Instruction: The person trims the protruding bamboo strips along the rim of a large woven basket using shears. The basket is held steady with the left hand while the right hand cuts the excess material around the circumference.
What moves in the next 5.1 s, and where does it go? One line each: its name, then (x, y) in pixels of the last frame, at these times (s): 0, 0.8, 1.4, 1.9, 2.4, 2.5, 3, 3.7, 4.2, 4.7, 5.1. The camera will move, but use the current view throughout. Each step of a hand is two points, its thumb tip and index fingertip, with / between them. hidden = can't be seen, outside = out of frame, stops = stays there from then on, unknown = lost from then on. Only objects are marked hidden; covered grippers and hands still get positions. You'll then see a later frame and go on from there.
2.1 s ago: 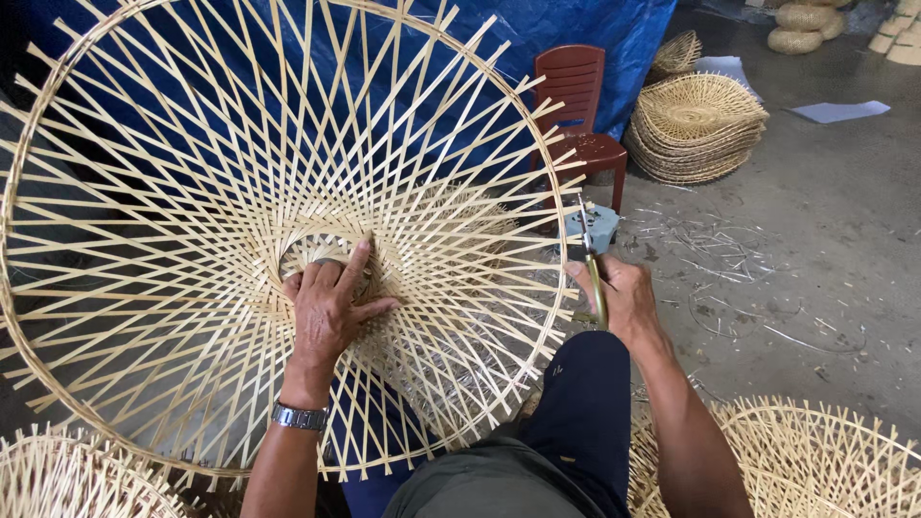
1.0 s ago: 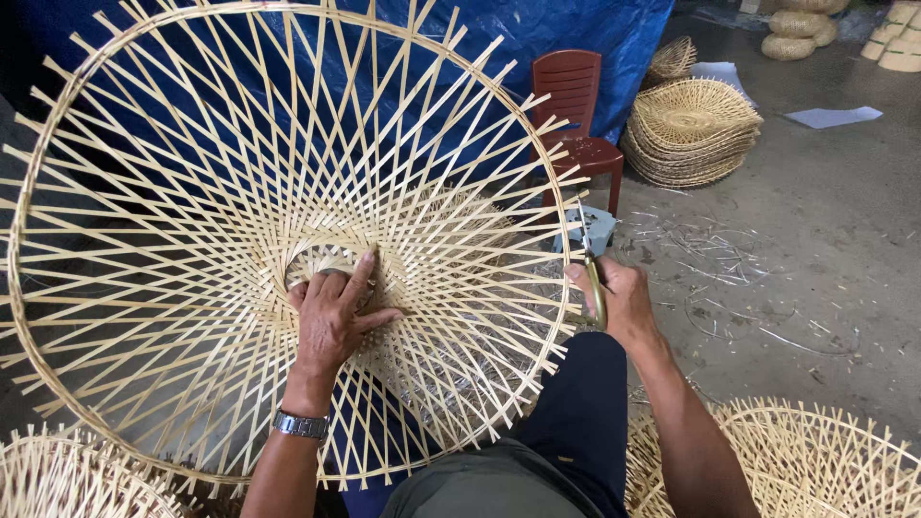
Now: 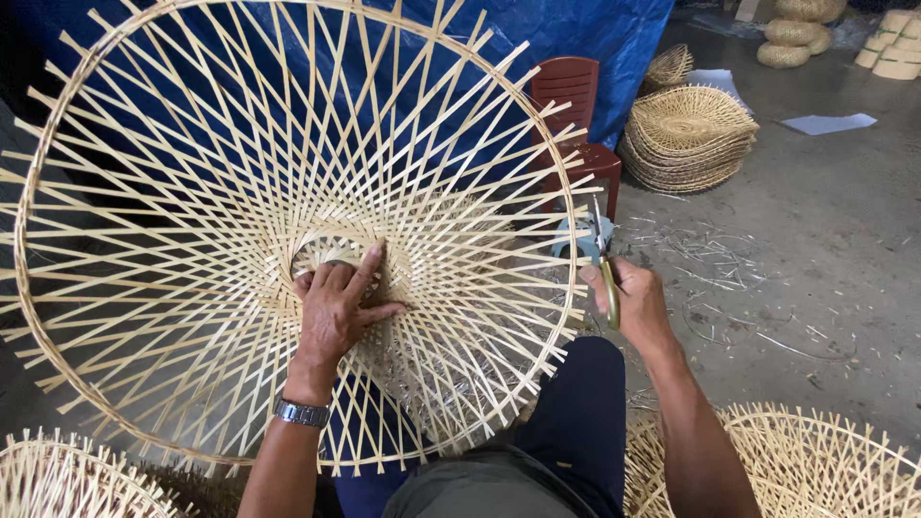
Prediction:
large round woven bamboo basket: (305, 236) (308, 225) (329, 198) (298, 228) (305, 240) (306, 240) (304, 244) (309, 244) (313, 245) stops
brass-handled shears: (604, 262) (612, 241) (574, 298) (585, 299) (577, 294) (576, 293) (573, 296) (583, 308) (584, 299) (585, 295) (593, 285)
left hand: (401, 313)/(381, 248) (402, 303)/(387, 239) (419, 242)/(355, 193) (413, 275)/(359, 220) (413, 288)/(361, 235) (413, 289)/(360, 235) (411, 292)/(359, 238) (417, 296)/(371, 239) stops
right hand: (586, 271)/(592, 285) (589, 247)/(602, 269) (547, 300)/(550, 302) (574, 300)/(568, 310) (560, 294)/(560, 303) (558, 294)/(558, 302) (556, 296)/(555, 302) (567, 308)/(569, 324) (570, 301)/(573, 311) (569, 298)/(574, 318) (577, 287)/(585, 304)

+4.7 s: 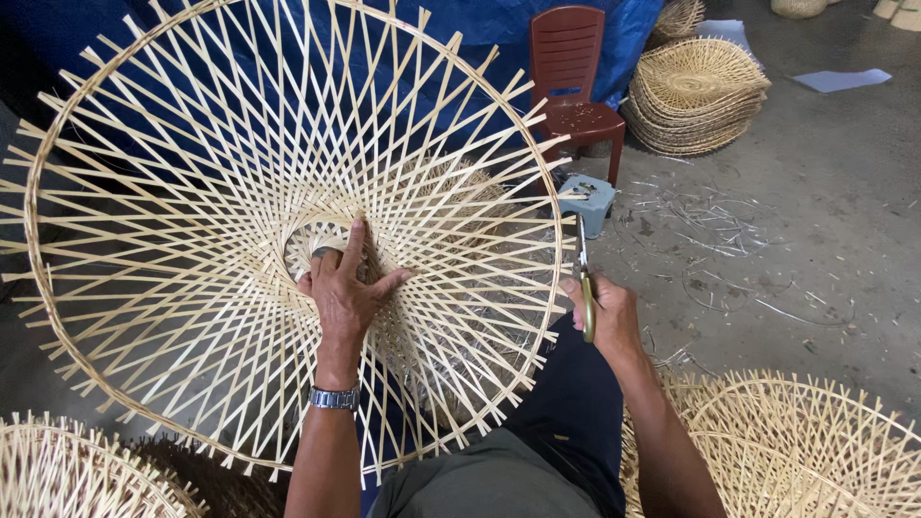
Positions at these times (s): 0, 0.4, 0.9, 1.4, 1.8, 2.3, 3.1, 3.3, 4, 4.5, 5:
large round woven bamboo basket: (304, 232) (310, 234) (312, 232) (282, 166) (291, 195) (292, 204) (313, 216) stops
brass-handled shears: (584, 276) (592, 266) (594, 260) (610, 268) (591, 251) (589, 249) (595, 253) (595, 252) (596, 251) (596, 252) (596, 263)
left hand: (411, 281)/(361, 223) (412, 283)/(366, 225) (415, 284)/(370, 226) (398, 237)/(359, 169) (404, 261)/(375, 188) (405, 266)/(377, 197) (408, 277)/(384, 207) stops
right hand: (568, 280)/(573, 299) (576, 268)/(585, 284) (576, 265)/(589, 288) (593, 268)/(592, 279) (572, 249)/(579, 259) (571, 251)/(581, 280) (579, 258)/(589, 271) (580, 257)/(589, 271) (579, 256)/(589, 273) (580, 257)/(590, 276) (581, 269)/(589, 286)

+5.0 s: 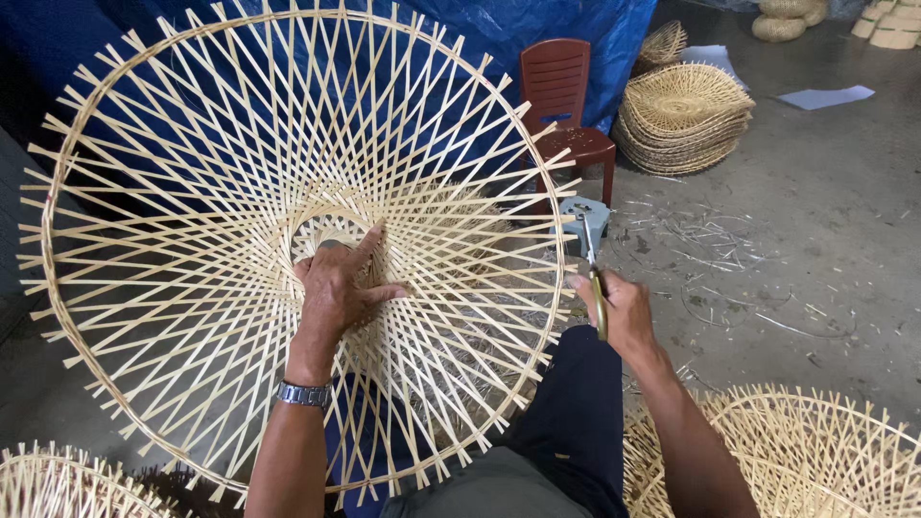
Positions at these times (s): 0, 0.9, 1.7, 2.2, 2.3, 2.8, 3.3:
brass-handled shears: (593, 275) (589, 263) (584, 257) (584, 256) (584, 256) (588, 266) (586, 250)
left hand: (406, 297)/(382, 230) (404, 304)/(387, 238) (398, 306)/(387, 240) (398, 309)/(387, 243) (398, 309)/(387, 244) (398, 309)/(387, 245) (400, 312)/(394, 248)
right hand: (577, 281)/(587, 298) (571, 271)/(583, 292) (566, 261)/(580, 274) (568, 267)/(588, 286) (568, 267)/(588, 286) (568, 273)/(585, 294) (567, 256)/(585, 269)

